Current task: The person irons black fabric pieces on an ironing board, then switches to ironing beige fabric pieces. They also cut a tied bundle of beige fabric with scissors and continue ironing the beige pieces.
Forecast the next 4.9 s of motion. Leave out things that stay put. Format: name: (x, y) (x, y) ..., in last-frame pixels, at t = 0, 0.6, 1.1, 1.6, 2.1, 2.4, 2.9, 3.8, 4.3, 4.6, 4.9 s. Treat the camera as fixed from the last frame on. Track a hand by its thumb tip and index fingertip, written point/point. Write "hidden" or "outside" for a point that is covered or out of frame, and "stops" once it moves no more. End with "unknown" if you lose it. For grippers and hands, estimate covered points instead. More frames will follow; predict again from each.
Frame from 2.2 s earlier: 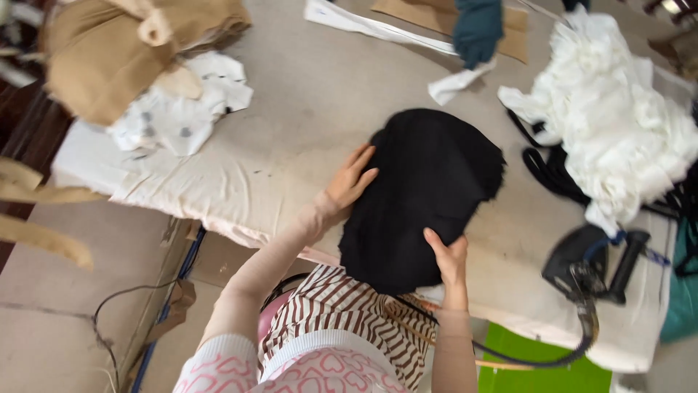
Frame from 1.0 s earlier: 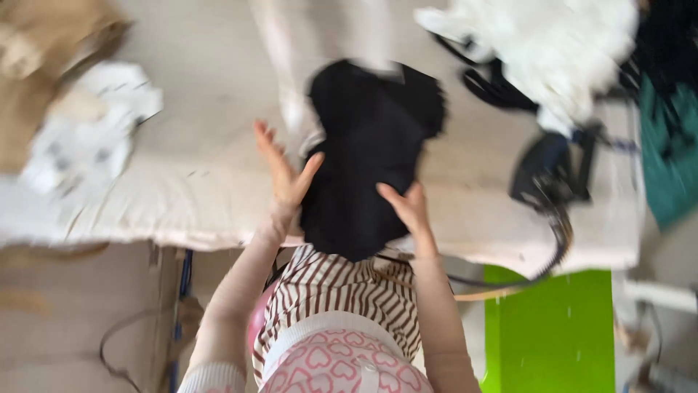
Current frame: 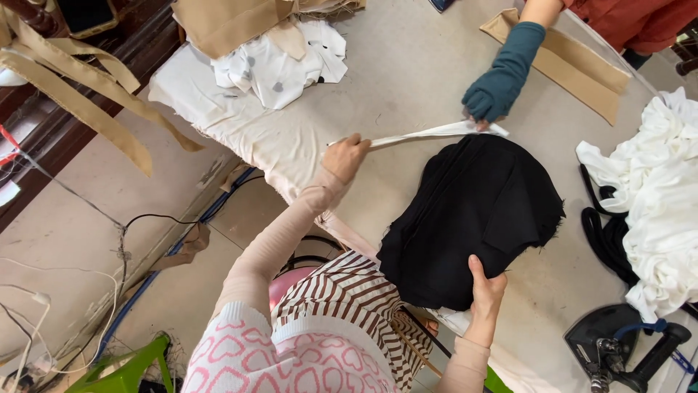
white fabric strip: (420, 134) (440, 97) (511, 101) (511, 101) (511, 101) (511, 101) (511, 101) (511, 101) (519, 102) (523, 106) (508, 130)
bundle of beige fabric pieces: (245, 20) (245, 20) (245, 20) outside (289, 18) (282, 20) outside outside (307, 16) stops
cream fabric tie strip: outside outside outside outside (307, 9) (309, 6) outside outside outside stops
left hand: (365, 151)/(365, 153) (363, 141)/(368, 136) (345, 128)/(343, 114) (263, 27)/outside (298, 44)/(292, 51) (266, 52)/outside (246, 14)/outside outside (425, 128)/(430, 105) (420, 126)/(425, 105) (402, 167)/(399, 142)

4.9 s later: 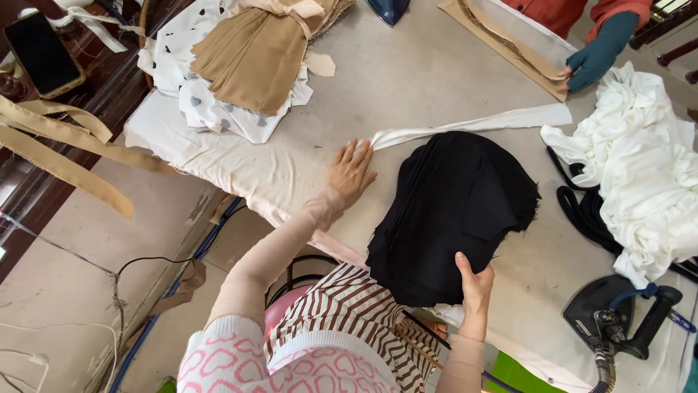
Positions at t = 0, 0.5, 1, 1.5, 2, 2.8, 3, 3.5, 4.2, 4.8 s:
stack of black fabric pieces: (452, 216) (451, 215) (450, 215) (450, 219) (443, 201) (357, 136) (355, 138) (345, 142) stops
white fabric strip: (469, 124) (428, 136) (424, 137) (424, 137) (424, 137) (424, 137) (408, 14) (411, 19) (417, 30) (423, 35)
left hand: (378, 174)/(372, 150) (333, 197)/(327, 168) (311, 188)/(295, 162) (421, 243)/(408, 209) (413, 247)/(416, 208) (365, 202)/(346, 166) (339, 193)/(322, 169) (315, 197)/(319, 182) (314, 194)/(318, 183) (308, 192)/(315, 185)
right hand: (454, 251)/(469, 243) (454, 251)/(468, 242) (454, 250)/(466, 244) (441, 249)/(459, 245) (460, 250)/(511, 204) (403, 107)/(401, 121) (421, 100)/(427, 101) (384, 87)/(388, 66) (418, 83)/(414, 74) (429, 70)/(433, 72)

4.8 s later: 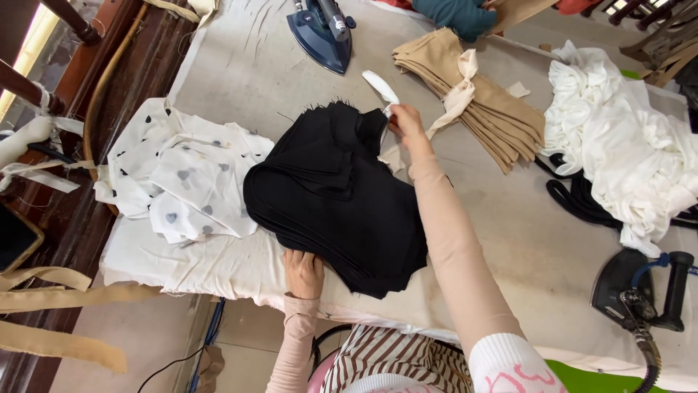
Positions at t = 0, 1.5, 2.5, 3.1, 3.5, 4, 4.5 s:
stack of black fabric pieces: (336, 196) (461, 279) stops
white fabric strip: (382, 90) (563, 277) (528, 340) (527, 324) (520, 313) (512, 305) (499, 328)
left hand: (310, 259)/(315, 251) (474, 270)/(499, 254) (482, 277)/(490, 271) (473, 280)/(479, 283) (455, 283)/(451, 282) (441, 267)/(436, 273) (453, 279)/(444, 274)
right hand: (390, 106)/(393, 104) (547, 278)/(551, 259) (489, 294)/(469, 296) (493, 300)/(482, 292) (504, 308)/(496, 297) (527, 287)/(522, 307) (494, 331)/(487, 344)

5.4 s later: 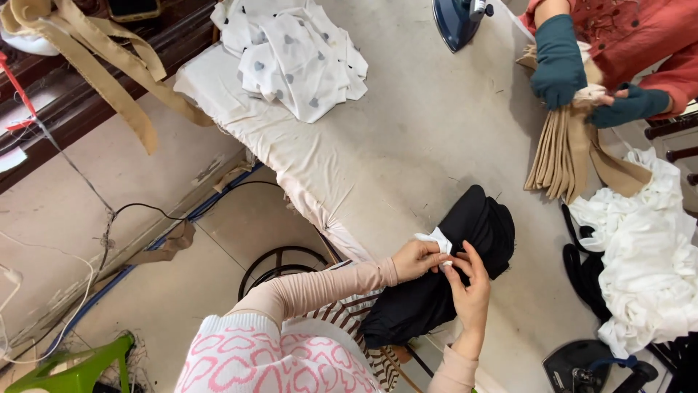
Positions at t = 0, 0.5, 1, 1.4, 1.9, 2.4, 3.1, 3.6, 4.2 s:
stack of black fabric pieces: (442, 267) (442, 267) (442, 267) (442, 267) (442, 267) (448, 304) outside outside outside
white fabric strip: (438, 245) (446, 243) (441, 251) (441, 247) (434, 255) (433, 311) outside outside outside
left hand: (446, 256)/(446, 265) (453, 268)/(453, 264) (444, 271)/(445, 268) (448, 264)/(453, 267) (432, 247)/(430, 237) (443, 346)/(460, 300) (453, 325)/(472, 310) (459, 335)/(474, 324) (442, 319)/(468, 317)
right hand: (447, 267)/(463, 244) (455, 268)/(473, 263) (458, 269)/(460, 272) (456, 269)/(458, 274) (472, 290)/(462, 296) (444, 347)/(456, 315) outside outside (366, 392)/(364, 387)

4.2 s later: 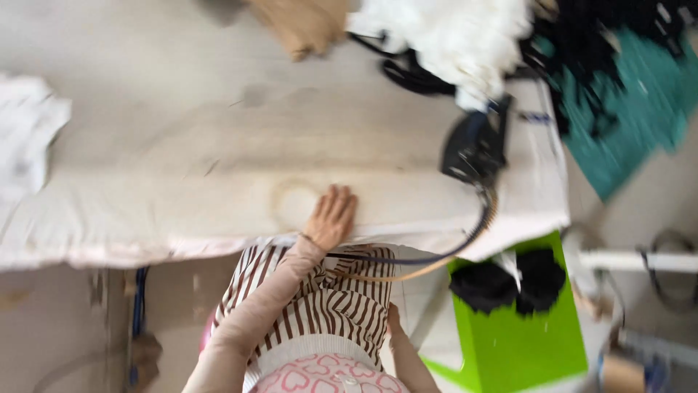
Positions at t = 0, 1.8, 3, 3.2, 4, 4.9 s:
bundle of beige fabric pieces: (302, 22) (302, 22) (302, 22) (302, 22) (248, 29) (183, 61)
cream fabric tie strip: outside outside outside outside outside (211, 54)
left hand: (347, 216)/(357, 196) (366, 210)/(365, 204) (366, 217)/(367, 204) (334, 200)/(343, 189) (318, 36)/(309, 11) (225, 77)/(223, 64)
right hand: (381, 308)/(378, 305) (371, 283)/(369, 282) (376, 181)/(377, 182) (376, 180)/(377, 180) (375, 186)/(376, 191) (373, 185)/(375, 190)

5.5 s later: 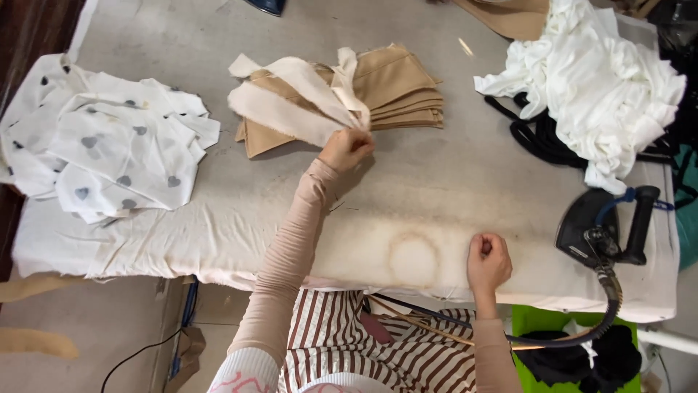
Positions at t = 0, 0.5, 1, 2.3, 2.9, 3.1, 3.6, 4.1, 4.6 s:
cream fabric tie strip: (340, 107) (337, 105) (344, 106) (349, 114) (315, 128) (317, 132) (330, 120) (351, 125) (367, 166)
left hand: (370, 146)/(371, 144) (343, 133)/(338, 120) (350, 128)/(351, 121) (334, 109)/(337, 116) (250, 99)/(260, 109) (244, 105)/(250, 107) (331, 129)/(331, 137) (329, 131)/(336, 138) (371, 172)/(384, 181)
right hand: (476, 238)/(478, 240) (352, 130)/(351, 131) (356, 131)/(354, 133) (395, 130)/(389, 130) (357, 179)/(357, 189) (370, 180)/(370, 189) (368, 160)/(381, 138) (421, 131)/(409, 139) (471, 191)/(448, 198)

